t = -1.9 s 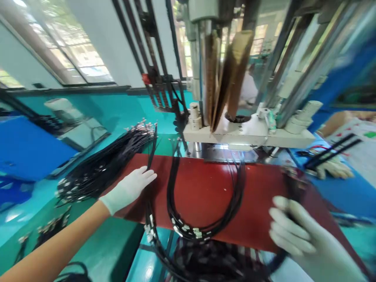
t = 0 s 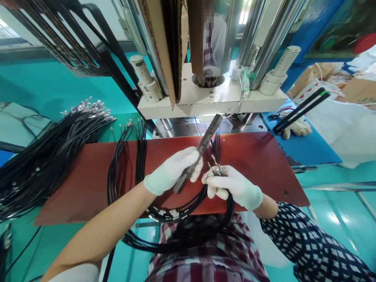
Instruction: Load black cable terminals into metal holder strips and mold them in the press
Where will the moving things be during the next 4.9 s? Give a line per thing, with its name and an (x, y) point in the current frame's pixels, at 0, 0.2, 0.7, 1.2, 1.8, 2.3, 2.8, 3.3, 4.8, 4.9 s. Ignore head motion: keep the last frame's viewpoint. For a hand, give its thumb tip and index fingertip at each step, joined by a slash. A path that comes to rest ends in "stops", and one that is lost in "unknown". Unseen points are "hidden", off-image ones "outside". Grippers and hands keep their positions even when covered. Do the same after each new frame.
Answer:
bundle of black cables with metal terminals: (159, 247) (164, 245) (158, 239) (160, 237) (161, 234) stops
metal holder strip: (198, 154) (204, 153) (202, 152) (201, 153) (203, 147) (198, 149) (200, 151) (200, 151) (204, 157) (204, 158)
left hand: (199, 151)/(201, 167) (205, 149)/(207, 164) (205, 150)/(203, 164) (204, 150)/(202, 163) (205, 150)/(202, 161) (200, 149)/(201, 161) (202, 152)/(201, 164) (201, 151)/(201, 164) (204, 156)/(202, 169) (204, 158)/(203, 170)
right hand: (206, 180)/(205, 185) (202, 179)/(203, 184) (198, 177)/(202, 183) (198, 178)/(202, 181) (199, 176)/(201, 178) (203, 169)/(206, 178) (198, 171)/(207, 175) (205, 165)/(207, 170) (218, 172)/(213, 176) (217, 170)/(211, 177)

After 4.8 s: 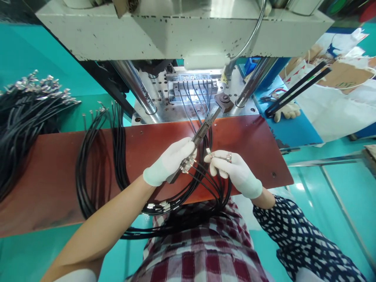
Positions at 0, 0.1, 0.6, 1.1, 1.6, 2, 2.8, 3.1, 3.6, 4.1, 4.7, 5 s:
bundle of black cables with metal terminals: (147, 233) (146, 233) (145, 231) (145, 232) (148, 233) (148, 232) (147, 234) (147, 234) (147, 233) (147, 232) (147, 241) (154, 259)
metal holder strip: (195, 144) (195, 145) (198, 149) (198, 148) (196, 147) (200, 154) (200, 155) (201, 156) (202, 156) (202, 157) (200, 155) (186, 144)
left hand: (194, 143)/(193, 157) (195, 146)/(194, 158) (200, 150)/(195, 162) (199, 149)/(194, 160) (197, 148)/(196, 159) (201, 156)/(196, 164) (202, 156)/(198, 166) (202, 158)/(196, 167) (204, 160)/(198, 168) (206, 162)/(195, 167) (202, 154)/(199, 164) (182, 145)/(180, 161)
right hand: (210, 159)/(205, 164) (209, 157)/(203, 165) (198, 158)/(205, 167) (210, 168)/(206, 164) (214, 168)/(214, 174) (208, 157)/(212, 164) (224, 158)/(221, 163) (214, 155)/(216, 165) (215, 154)/(219, 166) (214, 155)/(219, 166) (237, 176)/(232, 173) (251, 173)/(242, 178)

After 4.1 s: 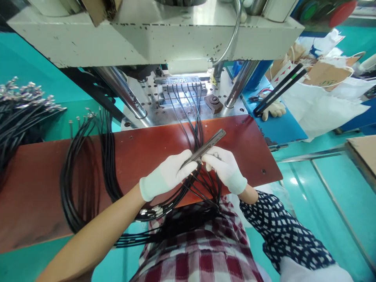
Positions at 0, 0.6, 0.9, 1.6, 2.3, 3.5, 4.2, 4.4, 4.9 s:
bundle of black cables with metal terminals: (138, 238) (138, 247) (142, 265) (135, 253) (134, 249) (132, 245) (128, 246) (127, 247) (129, 243)
metal holder strip: (193, 159) (190, 157) (173, 148) (184, 163) (184, 164) (182, 163) (174, 161) (176, 163) (177, 162)
left hand: (197, 164)/(186, 169) (192, 156)/(190, 166) (167, 149)/(168, 165) (184, 166)/(182, 174) (186, 167)/(186, 175) (183, 168)/(179, 176) (175, 163)/(174, 172) (178, 164)/(173, 174) (180, 163)/(175, 173)
right hand: (205, 156)/(210, 167) (227, 175)/(223, 172) (239, 171)/(233, 177) (205, 159)/(211, 165) (205, 160)/(211, 165) (202, 166)/(203, 159) (264, 152)/(251, 166) (218, 149)/(227, 158) (201, 149)/(204, 156)

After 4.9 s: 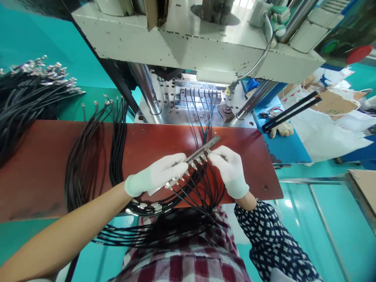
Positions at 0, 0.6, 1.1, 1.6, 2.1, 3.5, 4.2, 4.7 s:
bundle of black cables with metal terminals: (129, 235) (130, 233) (134, 231) (132, 231) (132, 231) (122, 237) stops
metal holder strip: (185, 163) (187, 161) (190, 161) (191, 161) (192, 160) (191, 160) (189, 159) (188, 160)
left hand: (189, 164)/(181, 173) (189, 166)/(180, 172) (188, 166)/(180, 173) (188, 165)/(180, 173) (187, 166)/(179, 173) (184, 163)/(174, 172) (182, 162)/(173, 170) (182, 161)/(172, 171)
right hand: (210, 154)/(212, 161) (214, 156)/(213, 160) (210, 161)/(212, 156) (208, 160)/(208, 160) (205, 160)/(206, 166) (185, 174)/(188, 180) (180, 176)/(182, 183) (175, 183)/(177, 189)

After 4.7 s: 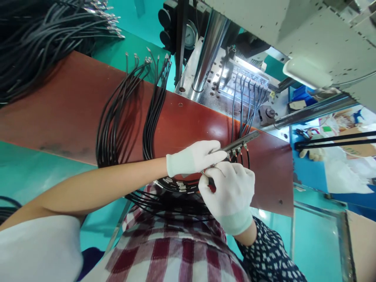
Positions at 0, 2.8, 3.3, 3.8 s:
bundle of black cables with metal terminals: (154, 205) (95, 191) stops
bundle of black cables with metal terminals: (180, 186) (204, 192) (172, 164) hidden
metal holder strip: (222, 152) (233, 146) stops
metal holder strip: (251, 74) (233, 119) stops
left hand: (227, 152)/(212, 159) (228, 114)/(214, 136) (183, 78)/(180, 68) unknown
right hand: (208, 171)/(208, 177) (236, 122)/(243, 123) (233, 121)/(235, 122) (232, 122)/(232, 121)

